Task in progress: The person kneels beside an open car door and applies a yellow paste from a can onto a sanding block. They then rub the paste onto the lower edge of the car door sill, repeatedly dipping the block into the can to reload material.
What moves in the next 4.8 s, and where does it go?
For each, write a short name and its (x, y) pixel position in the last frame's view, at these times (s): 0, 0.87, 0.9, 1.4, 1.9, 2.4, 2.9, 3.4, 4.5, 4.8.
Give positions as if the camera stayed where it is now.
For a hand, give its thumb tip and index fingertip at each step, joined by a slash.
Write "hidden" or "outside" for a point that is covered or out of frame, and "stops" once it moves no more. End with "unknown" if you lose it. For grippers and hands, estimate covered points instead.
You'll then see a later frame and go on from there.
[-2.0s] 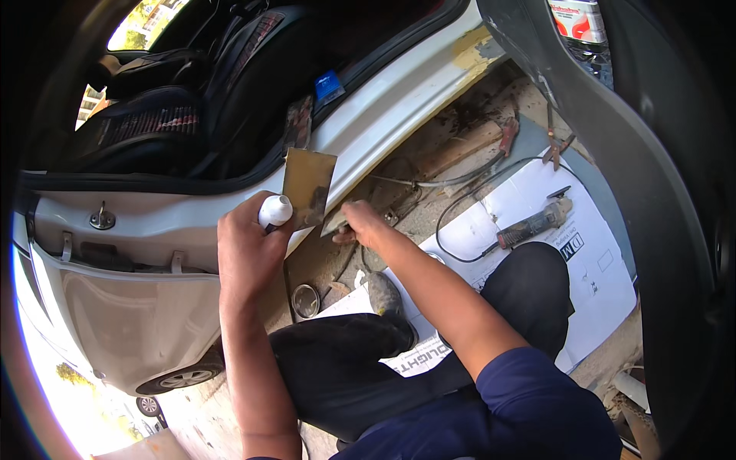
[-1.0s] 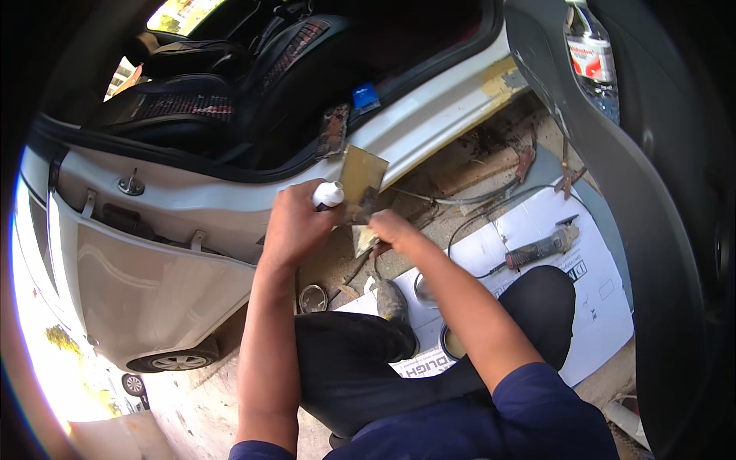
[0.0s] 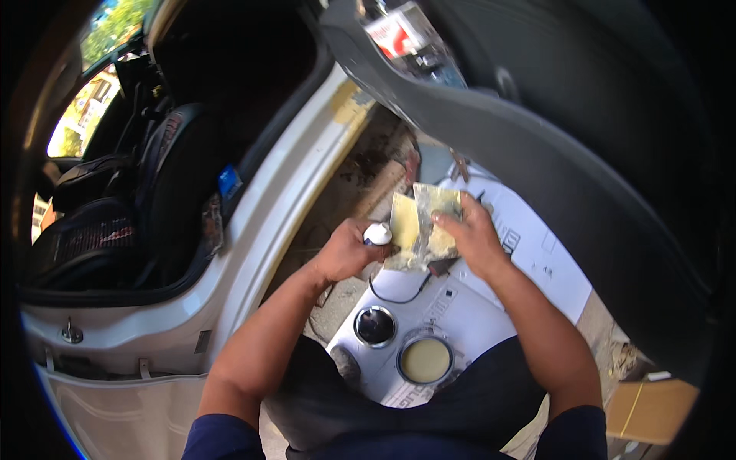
white hardener tube: (377, 236) (408, 256) (408, 255) (417, 254) (419, 255) (417, 249) (421, 238) (393, 268) (397, 286) (397, 286)
metal spreader with smooth yellow coating: (404, 230) hidden hidden hidden hidden hidden hidden (392, 235) (410, 239) (385, 251)
metal spreader with crusty filler patches: (437, 222) (479, 255) (477, 258) (471, 267) (466, 266) (462, 275) (459, 263) (473, 253) (464, 248) (430, 239)
left hand: (392, 254)/(388, 249) (413, 263)/(417, 254) (411, 263)/(416, 253) (427, 262)/(425, 250) (428, 263)/(425, 250) (419, 248)/(420, 238) (423, 237)/(425, 225) (408, 282)/(392, 278) (414, 228)/(414, 231) (383, 229)/(384, 237)
right hand: (435, 213)/(437, 202) (479, 255)/(489, 234) (478, 257)/(488, 235) (464, 260)/(477, 250) (465, 262)/(477, 252) (451, 258)/(446, 255) (458, 242)/(451, 251) (469, 236)/(463, 234) (464, 243)/(475, 231) (427, 234)/(445, 215)

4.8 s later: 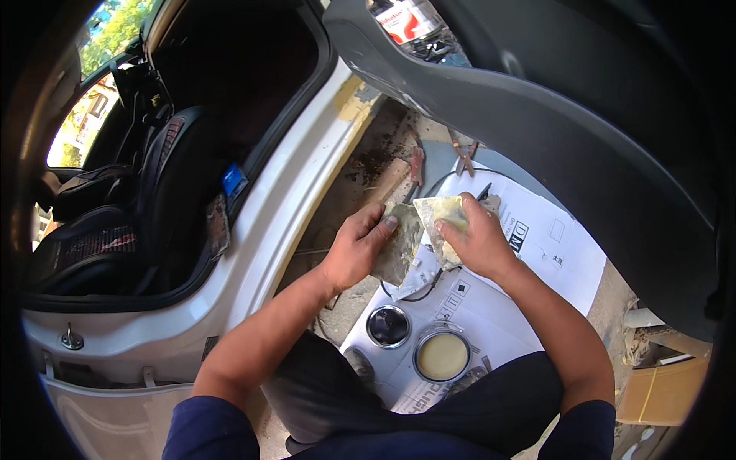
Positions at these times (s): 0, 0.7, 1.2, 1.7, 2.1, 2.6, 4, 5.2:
metal spreader with smooth yellow coating: (398, 243) (392, 237) (390, 239) (392, 227) (374, 191) (387, 219) (413, 248) (398, 202)
metal spreader with crusty filler patches: (442, 229) (431, 248) (429, 253) (438, 231) (385, 314) (426, 232) (458, 206) (456, 270)
left hand: (394, 221)/(395, 229) (387, 214)/(387, 227) (385, 218)/(388, 228) (381, 203)/(386, 210) (358, 167)/(372, 172) (375, 198)/(381, 202) (413, 229)/(404, 236) (390, 171)/(398, 195)
right hand: (439, 223)/(455, 204) (428, 249)/(441, 226) (428, 254)/(434, 230) (438, 231)/(448, 215) (395, 318)/(397, 302) (427, 233)/(432, 221) (466, 202)/(460, 185) (436, 236)/(413, 238)

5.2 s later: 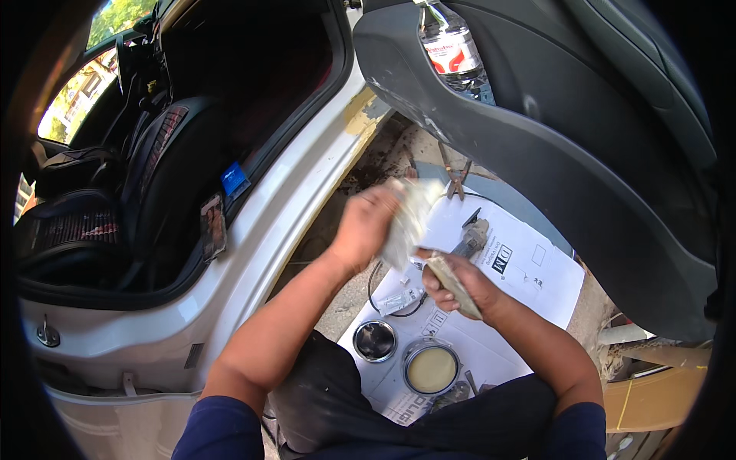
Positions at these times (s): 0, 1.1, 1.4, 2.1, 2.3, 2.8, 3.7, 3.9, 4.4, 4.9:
metal spreader with smooth yellow coating: (408, 220) (408, 216) (432, 227) (444, 234) (440, 238) (447, 238) (444, 241) stops
metal spreader with crusty filler patches: (454, 286) (475, 283) (467, 276) (473, 281) (466, 283) stops
smartphone: (213, 227) (213, 227) (213, 227) (209, 218) (213, 216) (184, 205) stops
left hand: (404, 189)/(407, 213) (402, 189)/(404, 206) (426, 219)/(423, 228) (216, 218)/(189, 219) (228, 224)/(198, 226) (210, 210)/(165, 210) (193, 216)/(173, 220) (176, 212)/(179, 213) (169, 205)/(182, 220) (192, 216)/(187, 217)
right hand: (439, 254)/(412, 255) (456, 257)/(429, 263) (458, 249)/(448, 255) (457, 248)/(459, 260) (451, 251)/(450, 262) (458, 251)/(457, 261) (457, 254)/(454, 263) stops

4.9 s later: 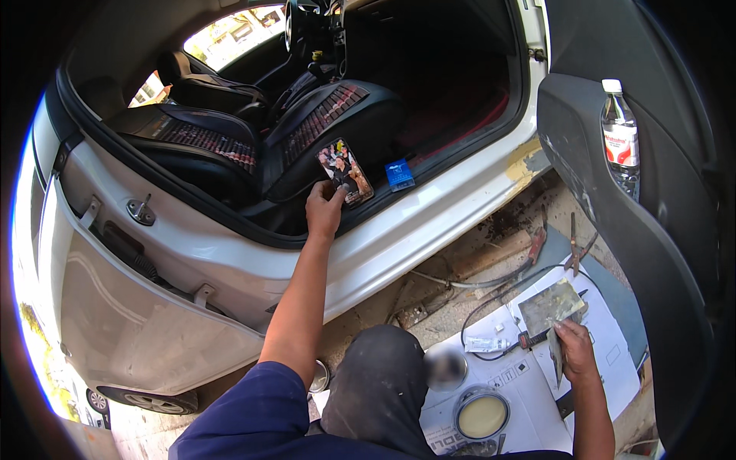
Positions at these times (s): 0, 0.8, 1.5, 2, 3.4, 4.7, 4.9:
metal spreader with smooth yellow coating: (551, 308) (549, 309) (541, 313) (523, 322) (527, 313) (529, 343) (534, 337)
metal spreader with crusty filler patches: (555, 355) (554, 356) (548, 359) (540, 367) (557, 321) (540, 321) (554, 325)
left hand: (342, 187)/(335, 185) (317, 176)/(332, 183) (355, 191)/(354, 181) (523, 307)/(517, 305) (535, 321)/(525, 329) (536, 361)/(535, 358) (539, 353)/(535, 356)
right hand: (557, 326)/(549, 330) (555, 326)/(549, 331) (548, 332)/(542, 339) (536, 340)/(536, 353) (561, 309)/(568, 303) (541, 322)/(550, 311) (553, 318)/(557, 311)

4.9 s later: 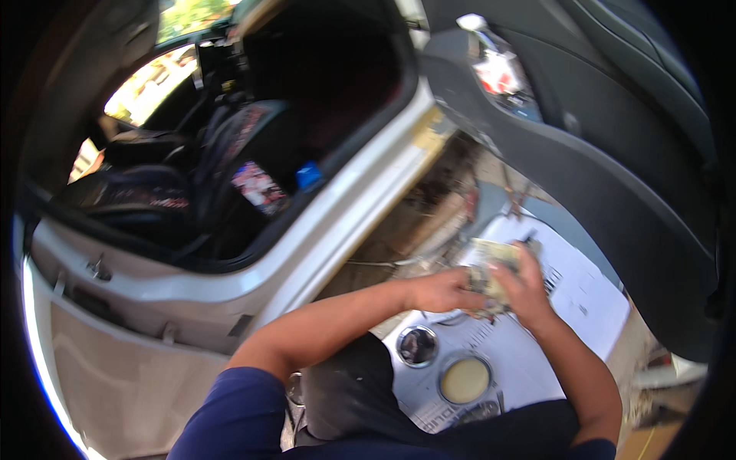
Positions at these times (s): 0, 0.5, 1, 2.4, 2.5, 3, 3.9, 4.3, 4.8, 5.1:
metal spreader with smooth yellow coating: (480, 289) (486, 271) (488, 267) (466, 257) (465, 252) (461, 272) (466, 250) (465, 238) (456, 222) (462, 236)
metal spreader with crusty filler patches: (497, 271) (523, 260) (499, 275) (496, 261) (501, 254) (469, 262) (502, 256) (502, 261) (482, 267) (493, 252)
left hand: (489, 303)/(489, 307) (495, 276)/(494, 282) (492, 265)/(501, 245) (464, 225)/(490, 236) (448, 219)/(492, 236) (479, 284)/(488, 246) (483, 282)/(490, 225) (465, 238)/(478, 223) (441, 212)/(455, 216) (444, 220)/(459, 228)
right hand: (492, 265)/(496, 256) (523, 245)/(523, 242) (502, 264)/(503, 258) (498, 243)/(497, 240) (501, 237)/(500, 237) (473, 251)/(475, 243) (490, 246)/(492, 239) (504, 244)/(499, 237) (498, 251)/(493, 239) (518, 236)/(500, 232)

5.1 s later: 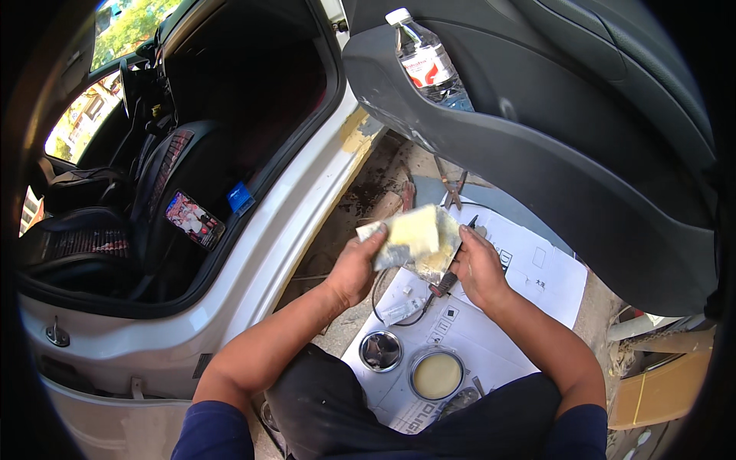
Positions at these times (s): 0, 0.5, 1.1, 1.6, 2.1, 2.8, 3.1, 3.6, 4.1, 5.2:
metal spreader with smooth yellow coating: (404, 237) (430, 245) (465, 254) (476, 301) (491, 319) (455, 301) (435, 289) (432, 300) (430, 310) (467, 245)
metal spreader with crusty filler patches: (438, 247) (407, 217) (421, 262) hidden hidden hidden hidden hidden hidden (395, 236)
open can of yellow paste: (437, 375) (437, 375) (437, 375) (437, 375) (436, 372) (433, 308) stops
left hand: (383, 224)/(399, 229) (403, 234)/(407, 238) (406, 273)/(410, 237) (414, 338)/(404, 322) (433, 354)/(426, 349) (406, 302)/(390, 293) (403, 327)/(392, 308) (407, 328)/(394, 312) (407, 329)/(395, 312) (384, 245)/(380, 217)
right hand: (461, 227)/(442, 226) (443, 253)/(443, 247) (472, 246)/(477, 238) (472, 297)/(467, 291) (484, 314)/(485, 306) (467, 300)/(460, 290) (443, 298)/(438, 296) (438, 306)/(437, 306) (433, 313)/(426, 311) (479, 246)/(472, 228)

